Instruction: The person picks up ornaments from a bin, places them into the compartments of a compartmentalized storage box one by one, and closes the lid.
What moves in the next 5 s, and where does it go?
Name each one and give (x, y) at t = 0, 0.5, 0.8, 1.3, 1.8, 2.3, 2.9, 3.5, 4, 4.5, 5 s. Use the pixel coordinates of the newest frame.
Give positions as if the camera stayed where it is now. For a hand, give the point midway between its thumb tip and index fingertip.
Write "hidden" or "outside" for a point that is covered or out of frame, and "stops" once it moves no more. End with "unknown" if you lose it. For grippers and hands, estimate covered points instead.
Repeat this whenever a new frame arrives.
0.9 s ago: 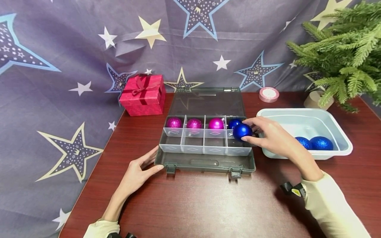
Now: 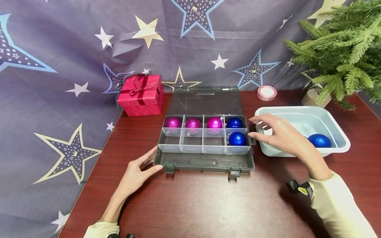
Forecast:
red glitter ball ornament: (276, 142) (276, 142) (276, 142) (276, 142) (276, 141) (277, 140) (276, 132) (274, 126) (265, 122) (251, 122) (235, 126)
right hand: (246, 128) (268, 127) (275, 131) (275, 136) (272, 139) (271, 140) (274, 131) (274, 126) (264, 121) (249, 123) (232, 126)

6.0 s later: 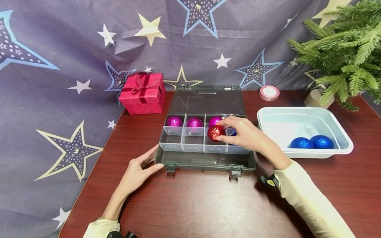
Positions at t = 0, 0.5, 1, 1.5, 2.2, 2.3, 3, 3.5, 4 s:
blue glitter ball ornament: (302, 143) (302, 143) (302, 143) (302, 143) (302, 143) (302, 143) (294, 143) (290, 137) (283, 129)
right hand: (213, 132) (219, 131) (240, 127) (269, 127) (298, 135) (299, 136) (289, 142) (284, 134) (280, 127)

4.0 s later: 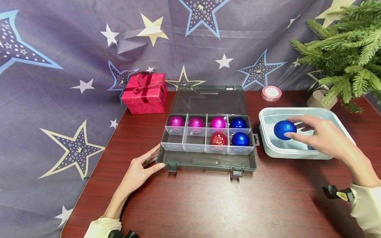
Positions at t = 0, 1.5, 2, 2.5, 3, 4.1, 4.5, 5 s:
blue glitter ball ornament: (285, 130) (239, 126) (221, 128) (207, 129) (198, 131) (194, 138) stops
right hand: (282, 128) (235, 125) (218, 126) (203, 128) (192, 130) (206, 128) (231, 126) (275, 124)

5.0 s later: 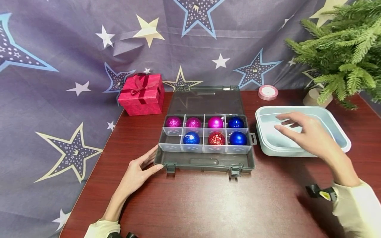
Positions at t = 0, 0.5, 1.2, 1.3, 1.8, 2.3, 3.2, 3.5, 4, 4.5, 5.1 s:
blue glitter ball ornament: (318, 141) (318, 141) (318, 141) (318, 141) (313, 141) (305, 135) (289, 125) (281, 122) (266, 119) (243, 120) (214, 124)
right hand: (271, 123) (302, 129) (314, 135) (315, 137) (313, 134) unknown

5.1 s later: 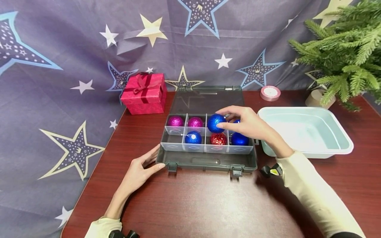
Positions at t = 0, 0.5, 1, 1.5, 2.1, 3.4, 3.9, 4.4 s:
blue glitter ball ornament: (217, 124) (197, 123) (183, 125) (175, 128) (176, 137) stops
left hand: (159, 154) (160, 154) (160, 154) (159, 154) (159, 154) (157, 148) (155, 119) (156, 94)
right hand: (214, 120) (194, 120) (179, 122) (170, 124) (173, 127) (227, 104) (241, 91) (244, 83)

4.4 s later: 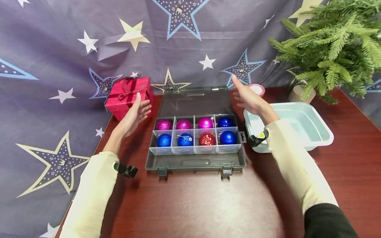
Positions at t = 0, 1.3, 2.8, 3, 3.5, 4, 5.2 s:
translucent gray storage box lid: (195, 102) (195, 102) (195, 92) (194, 89) (193, 87) (191, 93) (192, 121)
left hand: (141, 98) (150, 97) (141, 91) (139, 91) (134, 94) (133, 101) (135, 127)
right hand: (228, 83) (225, 87) (229, 79) (231, 78) (236, 80) (240, 89) (238, 117)

